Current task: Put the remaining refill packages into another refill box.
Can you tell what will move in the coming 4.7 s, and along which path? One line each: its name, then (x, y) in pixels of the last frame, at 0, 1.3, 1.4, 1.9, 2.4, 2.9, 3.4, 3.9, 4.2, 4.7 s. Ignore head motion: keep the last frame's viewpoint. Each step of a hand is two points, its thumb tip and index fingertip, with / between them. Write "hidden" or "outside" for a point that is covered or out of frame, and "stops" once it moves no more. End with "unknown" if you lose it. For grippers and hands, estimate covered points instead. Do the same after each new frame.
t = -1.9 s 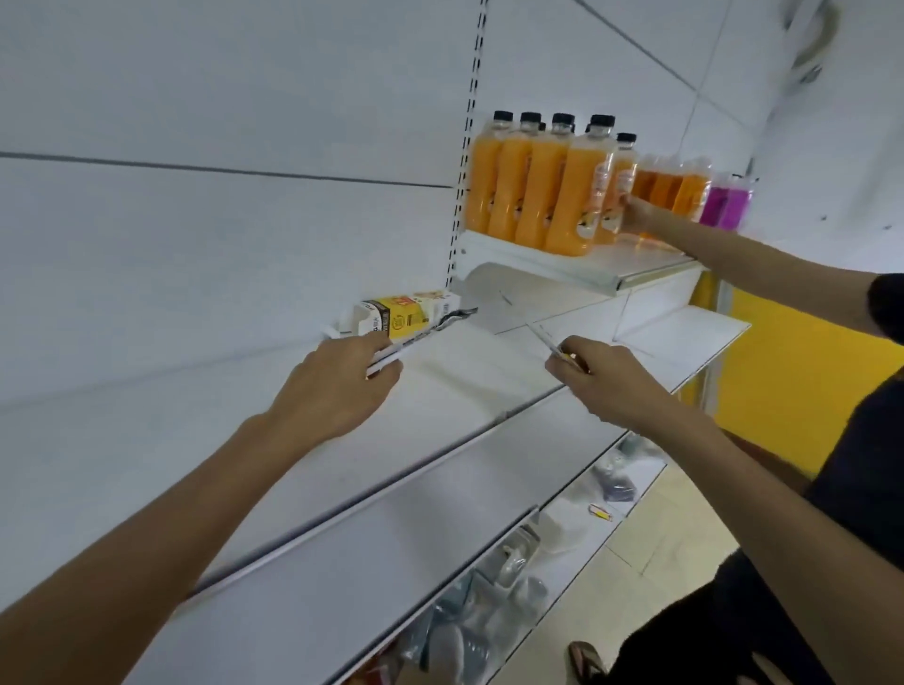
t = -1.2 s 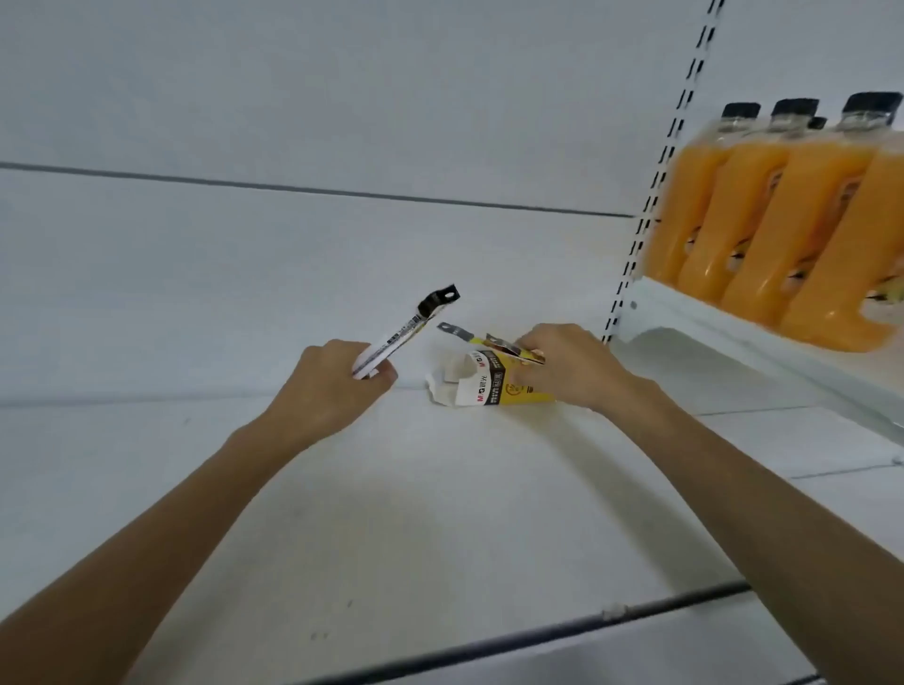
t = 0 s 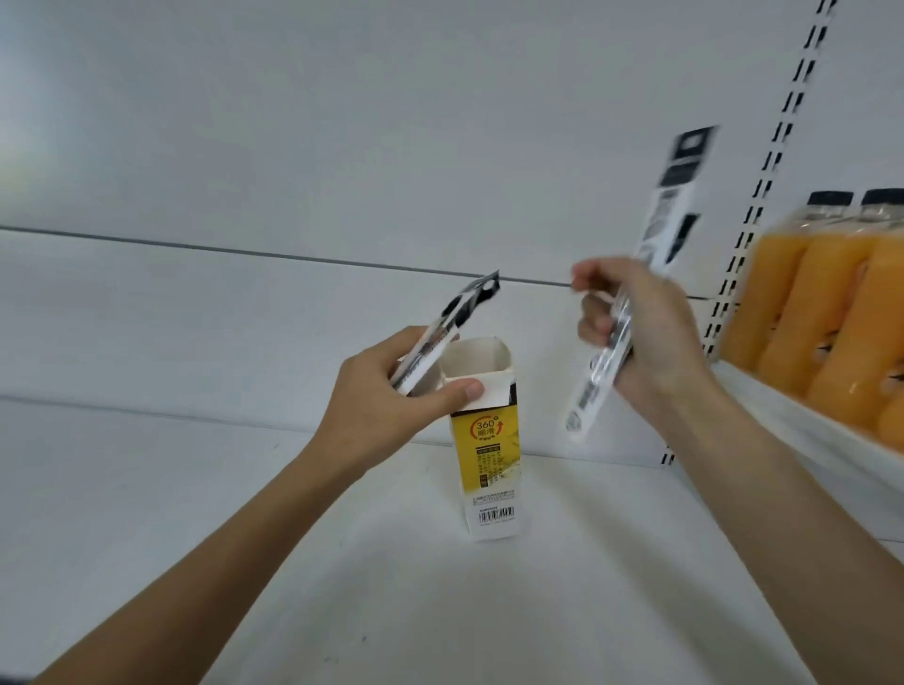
yellow and white refill box: (486, 441) (512, 441) (515, 442) (503, 447) (415, 458) outside outside outside outside outside
black and white refill packets: (442, 333) (661, 178) (643, 193) (474, 365) hidden hidden hidden hidden hidden hidden
black and white refill packets: (640, 282) (652, 170) (636, 188) (468, 365) hidden hidden hidden hidden hidden hidden
left hand: (483, 379)/(466, 344) (533, 366)/(492, 331) (538, 368)/(497, 331) (503, 371)/(475, 344) (310, 473)/(267, 414) outside unknown
right hand: (580, 269)/(572, 273) (667, 137)/(650, 157) (641, 151)/(628, 180) (488, 488)/(484, 426) (427, 501)/(429, 438) outside outside outside outside outside

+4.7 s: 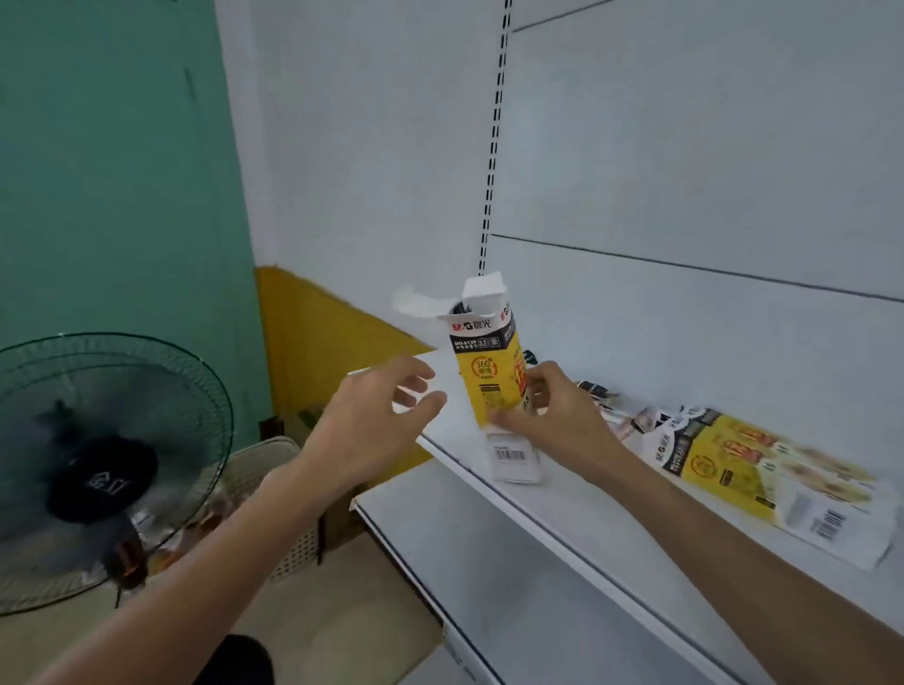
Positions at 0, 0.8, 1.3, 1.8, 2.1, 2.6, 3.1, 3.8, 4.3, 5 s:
yellow and white refill box: (496, 384) (452, 330) (446, 327) (439, 314) (429, 310) (432, 313) (430, 314) (428, 313) (434, 316) (434, 318)
pair of pen refill packets: hidden (571, 386) (571, 386) (564, 389) (576, 369) (585, 350) (547, 169) (484, 280) (482, 275) hidden
left hand: (447, 388)/(440, 370) (456, 261)/(463, 256) (462, 268)/(466, 268) (452, 273)/(465, 264) (436, 270)/(458, 265) (443, 275)/(464, 277) (445, 279)/(445, 279) (450, 283)/(451, 253) (456, 277)/(463, 252) (449, 274)/(453, 272)
right hand: (486, 410)/(512, 384) (437, 346)/(457, 338) (492, 398)/(500, 390) (546, 381)/(559, 378) (550, 355)/(553, 364) (547, 308)/(536, 310) (488, 158)/(468, 179) (450, 247)/(459, 242) (543, 370)/(547, 347) (560, 353)/(541, 356)

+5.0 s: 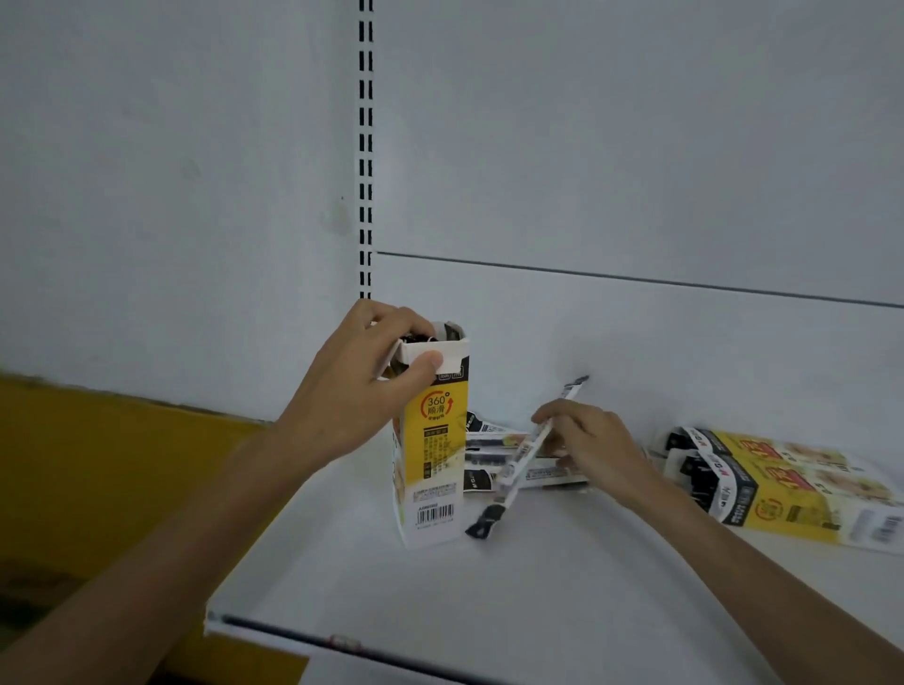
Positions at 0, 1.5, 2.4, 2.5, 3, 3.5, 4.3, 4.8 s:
yellow and white refill box: (431, 441) (438, 439) (477, 459) (479, 463) (475, 455) (462, 447) stops
pair of pen refill packets: (528, 456) (601, 164) (553, 228) (522, 280) (536, 330) hidden hidden hidden
pair of pen refill packets: hidden (544, 441) (544, 441) (544, 441) (544, 441) (523, 442) (513, 439) (572, 320)
left hand: (438, 350)/(441, 344) (458, 355)/(429, 334) (484, 367)/(468, 343) (482, 368)/(468, 341) (471, 362)/(465, 340) (460, 354)/(468, 319) (471, 366)/(481, 344) (472, 368)/(482, 353)
right hand: (556, 415)/(534, 425) (586, 193)/(560, 222) (468, 239)/(458, 283) (440, 306)/(433, 318) (501, 284)/(481, 292) (545, 441)/(541, 441) (538, 437)/(500, 397) (525, 313)/(523, 322)

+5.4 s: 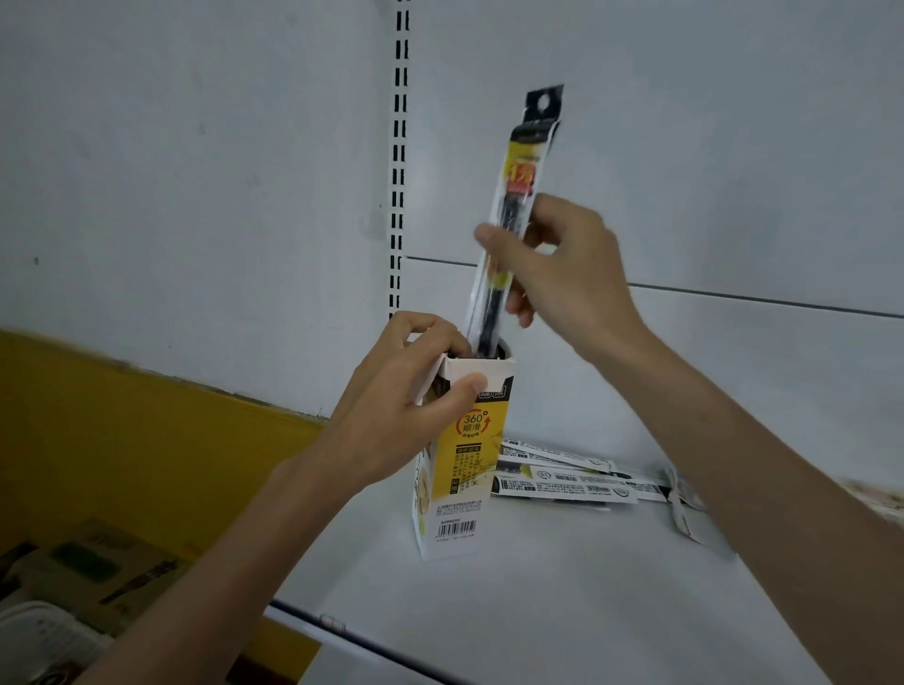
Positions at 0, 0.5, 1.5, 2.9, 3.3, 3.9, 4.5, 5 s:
pair of pen refill packets: (511, 226) (510, 323) hidden hidden hidden hidden hidden hidden
pair of pen refill packets: (561, 489) (561, 489) (574, 431) (597, 174) (504, 259) (495, 302) (493, 299) (477, 331)
left hand: (479, 373)/(470, 371) (478, 371)/(486, 354) (467, 371)/(482, 343) (483, 377)/(481, 363) (480, 372)/(482, 361) (480, 373)/(485, 360) (493, 371)/(492, 301) (481, 371)/(484, 304)
right hand: (478, 222)/(489, 235) (473, 327)/(465, 317) (569, 414)/(568, 438) (561, 150)/(553, 228) (460, 247)/(480, 294) (471, 328)/(473, 313) (474, 321)/(474, 314) (510, 279)/(474, 304)

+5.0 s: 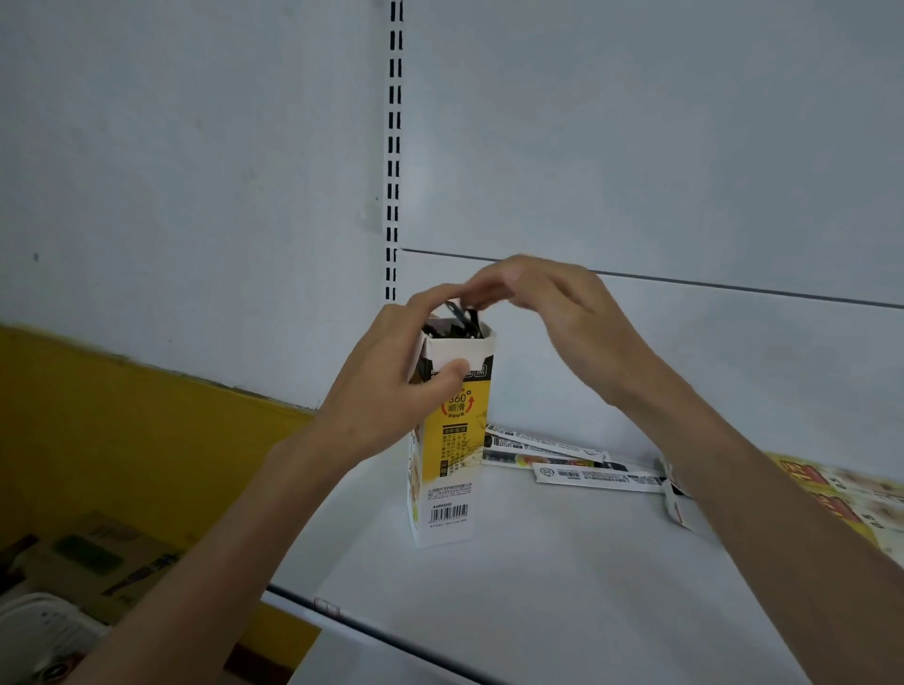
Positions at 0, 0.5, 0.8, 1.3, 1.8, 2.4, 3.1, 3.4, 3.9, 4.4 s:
pair of pen refill packets: (593, 475) (559, 478) (554, 477) (573, 500) (536, 501) (557, 518) (606, 177) (561, 208) (571, 212) (487, 269)
left hand: (471, 358)/(475, 293) (461, 359)/(473, 330) (460, 359)/(468, 333) (463, 358)/(471, 332) (463, 355)/(469, 321) (465, 357)/(469, 337) (472, 358)/(463, 347) (465, 355)/(455, 347) (473, 362)/(468, 351) (469, 366)/(480, 317)
right hand: (501, 267)/(465, 293) (538, 479)/(530, 468) (538, 484)/(513, 453) (552, 508)/(527, 486) (569, 476)/(512, 474) (524, 505)/(530, 484) (580, 173)/(579, 163) (546, 209)/(538, 205) (522, 240)/(520, 219) (470, 270)/(475, 253)

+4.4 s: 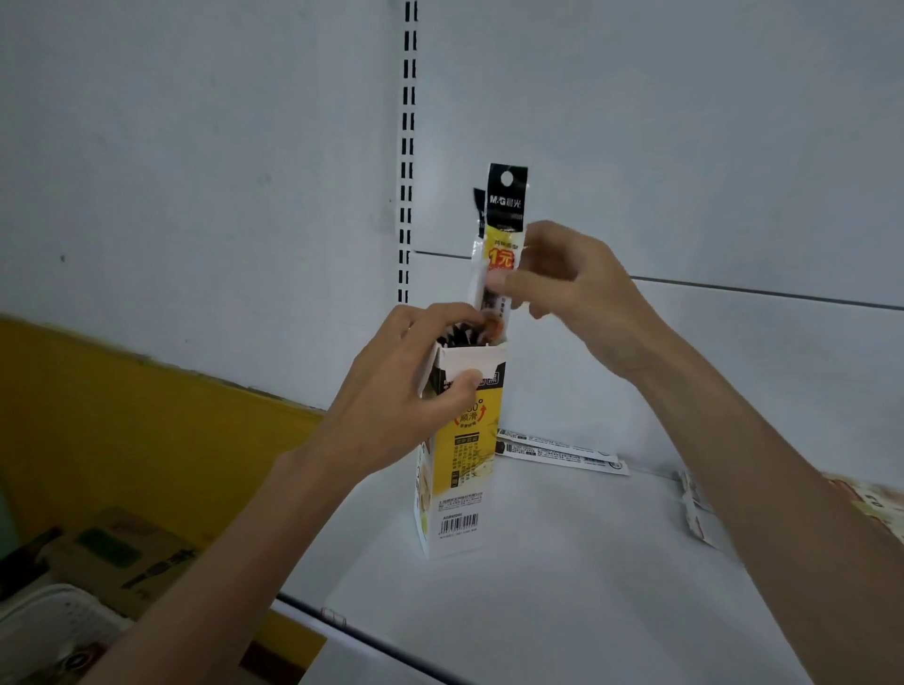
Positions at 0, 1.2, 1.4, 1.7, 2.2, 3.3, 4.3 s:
pair of pen refill packets: (557, 452) (557, 452) (541, 450) (560, 473) (575, 397) (510, 216) (460, 336)
left hand: (480, 374)/(492, 323) (472, 368)/(483, 325) (477, 367)/(480, 339) (481, 367)/(474, 347) (488, 375)/(473, 364) (495, 370)/(485, 357) (482, 363)/(439, 307)
right hand: (482, 274)/(487, 257) (552, 370)/(539, 362) (541, 459)/(542, 451) (533, 471)/(542, 456) (556, 370)/(553, 386) (471, 246)/(480, 249) (461, 310)/(475, 353)

